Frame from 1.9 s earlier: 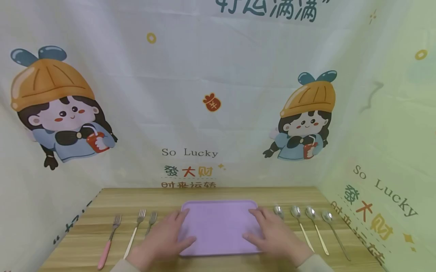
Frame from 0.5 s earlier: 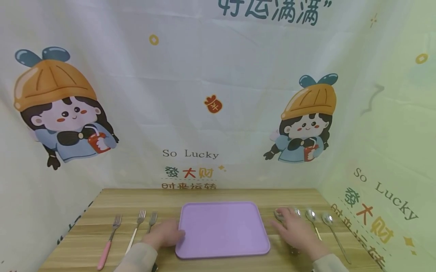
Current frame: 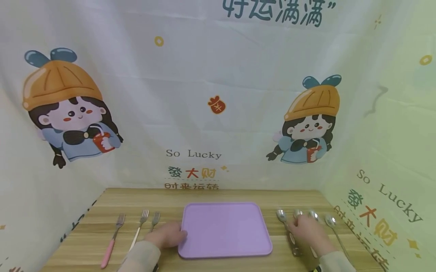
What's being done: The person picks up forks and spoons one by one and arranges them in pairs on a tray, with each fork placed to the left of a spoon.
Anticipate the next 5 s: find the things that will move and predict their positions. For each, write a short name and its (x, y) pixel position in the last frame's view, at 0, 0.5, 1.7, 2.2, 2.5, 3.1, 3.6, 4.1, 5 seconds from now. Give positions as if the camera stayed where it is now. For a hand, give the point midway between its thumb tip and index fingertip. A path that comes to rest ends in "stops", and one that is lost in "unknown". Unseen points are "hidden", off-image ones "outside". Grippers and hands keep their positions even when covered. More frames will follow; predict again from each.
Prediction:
spoon with cartoon bear handle: (287, 229) (288, 230) (288, 230) (288, 230) (288, 229) (279, 225) (270, 224) (262, 226) (258, 227)
right hand: (280, 220) (278, 228) (278, 230) (277, 230) (277, 229) (271, 225) (262, 223) (255, 224) (250, 226)

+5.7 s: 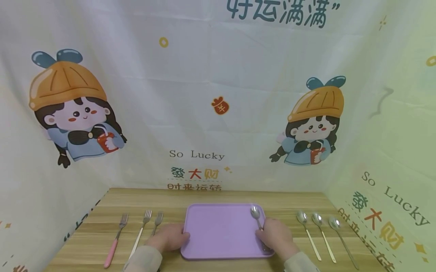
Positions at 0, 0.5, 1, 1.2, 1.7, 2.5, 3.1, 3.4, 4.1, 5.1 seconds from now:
right hand: (253, 226) (255, 227) (257, 226) (261, 224) (270, 223) (293, 227) (299, 233) stops

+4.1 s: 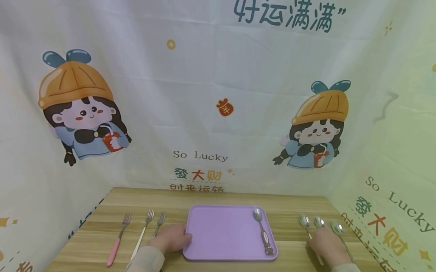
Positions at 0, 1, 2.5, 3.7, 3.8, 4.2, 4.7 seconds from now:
steel spoon with pale handle: (311, 239) (311, 239) (308, 238) (299, 234) (297, 232) (286, 227) (271, 226)
right hand: (302, 237) (301, 237) (297, 238) (291, 232) (289, 231) (278, 227) (264, 225)

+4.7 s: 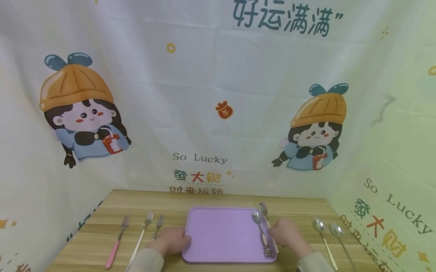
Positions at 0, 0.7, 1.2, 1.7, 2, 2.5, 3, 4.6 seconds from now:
steel spoon with pale handle: (270, 227) (256, 231) (253, 234) stops
right hand: (263, 227) (252, 230) (250, 232) (249, 234) (249, 234) (248, 234) (249, 232) (299, 231)

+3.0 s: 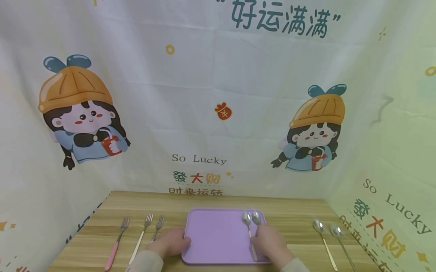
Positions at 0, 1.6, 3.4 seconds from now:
right hand: (249, 233) (299, 232) unknown

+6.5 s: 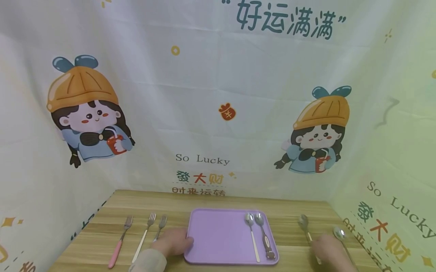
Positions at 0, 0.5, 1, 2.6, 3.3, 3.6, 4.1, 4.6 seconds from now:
steel spoon with golden handle: (311, 240) (299, 232) (282, 227) hidden (242, 236) stops
right hand: (303, 239) (290, 231) (274, 227) unknown

